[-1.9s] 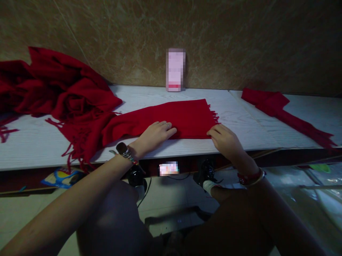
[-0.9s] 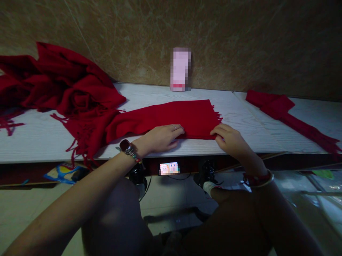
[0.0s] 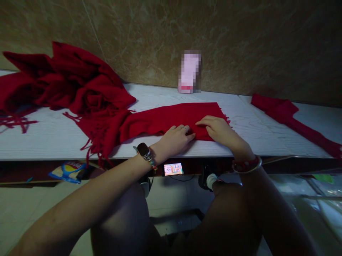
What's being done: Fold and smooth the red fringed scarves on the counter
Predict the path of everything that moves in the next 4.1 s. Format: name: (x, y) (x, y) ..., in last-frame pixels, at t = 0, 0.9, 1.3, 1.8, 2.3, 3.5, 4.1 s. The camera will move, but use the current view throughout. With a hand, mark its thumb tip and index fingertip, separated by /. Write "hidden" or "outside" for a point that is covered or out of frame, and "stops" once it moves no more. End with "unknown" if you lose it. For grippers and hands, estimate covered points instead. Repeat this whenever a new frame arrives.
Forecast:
left hand: (190, 140)/(193, 136) (186, 144)/(192, 136) (187, 146)/(192, 137) (184, 145)/(192, 137) (186, 145)/(193, 137) stops
right hand: (206, 126)/(192, 126) (199, 128)/(190, 131) (197, 123)/(188, 120) (193, 108)/(190, 103) (190, 104)/(186, 104) (191, 103)/(190, 105) (189, 104)/(191, 103)

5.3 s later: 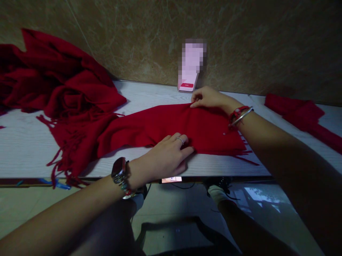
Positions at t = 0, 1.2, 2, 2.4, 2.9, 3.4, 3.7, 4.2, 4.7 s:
left hand: (185, 161)/(191, 151) (194, 119)/(189, 109) (191, 119)/(186, 109) (191, 120)/(186, 110) stops
right hand: (189, 107)/(191, 106) (205, 120)/(204, 111) (198, 121)/(198, 110) (212, 126)/(210, 115) (206, 129)/(204, 114) (212, 131)/(212, 119) (221, 122)/(225, 109) (211, 127)/(210, 116) (230, 117)/(227, 105)

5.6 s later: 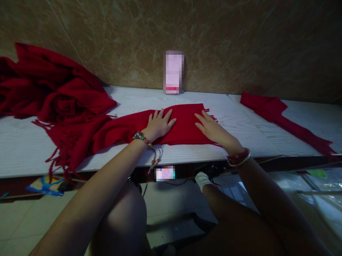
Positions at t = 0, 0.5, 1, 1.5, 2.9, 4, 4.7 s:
red fringed scarf: (138, 124) (138, 124) (145, 127) (157, 129) (184, 126) (181, 123) (182, 120)
left hand: (175, 119)/(170, 110) (175, 119)/(170, 110) (170, 124)/(169, 117) (178, 130)/(176, 121) (148, 130)/(145, 116) (142, 125)/(144, 113) (147, 120)/(151, 119)
right hand: (195, 124)/(194, 114) (185, 128)/(183, 117) (195, 130)/(193, 120) (202, 127)/(200, 118) (195, 127)/(189, 118) (187, 133)/(182, 130) (184, 136)/(174, 128)

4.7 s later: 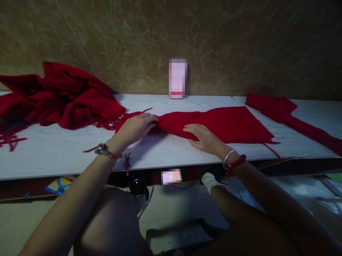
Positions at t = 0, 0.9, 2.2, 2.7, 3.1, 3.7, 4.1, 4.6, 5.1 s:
left hand: (154, 124)/(157, 123) (165, 125)/(171, 119) (154, 139)/(163, 136) (148, 124)/(152, 121) (129, 125)/(134, 123) (122, 124)/(128, 124) (124, 131)/(128, 129) (156, 136)/(161, 136) (167, 145)/(169, 140)
right hand: (189, 139)/(179, 131) (188, 127)/(186, 124) (190, 126)/(186, 126) (193, 118)/(190, 119) (191, 134)/(184, 135) (191, 136)/(185, 138) (190, 139)/(182, 141) (191, 137)/(184, 138) (189, 138)/(184, 142)

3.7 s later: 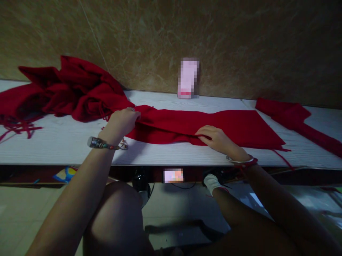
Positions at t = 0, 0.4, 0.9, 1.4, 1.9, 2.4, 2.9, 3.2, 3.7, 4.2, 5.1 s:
left hand: (131, 120)/(137, 121) (133, 126)/(136, 125) (164, 134)/(168, 135) (174, 144)/(176, 139) (175, 134)/(174, 137) (178, 134)/(179, 135) (182, 138)/(182, 138) (183, 139)/(183, 139) (185, 140)/(184, 139) (185, 136)/(184, 138) (185, 140)/(186, 139)
right hand: (198, 136)/(192, 138) (197, 140)/(189, 141) (199, 137)/(191, 138) (197, 139)/(192, 142) (193, 145)/(189, 141) (201, 139)/(193, 137) (219, 140)/(213, 140) (221, 139)/(215, 141) (205, 141)/(202, 142) (204, 139)/(201, 143) (203, 141)/(198, 144)

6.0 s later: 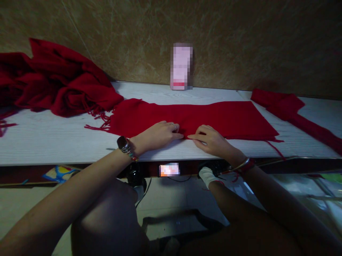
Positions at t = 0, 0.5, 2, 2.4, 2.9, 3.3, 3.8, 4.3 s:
left hand: (176, 137)/(182, 136) (166, 131)/(167, 130) (123, 123)/(114, 106) (115, 115)/(112, 98) (113, 125)/(116, 105) (104, 117)/(105, 98) (101, 116)/(105, 97) (116, 122)/(125, 112)
right hand: (193, 139)/(187, 139) (192, 139)/(188, 139) (173, 134)/(172, 136) (174, 134)/(172, 136) (174, 134)/(172, 136) (174, 134)/(172, 136) (177, 134)/(175, 139) (177, 134)/(176, 139)

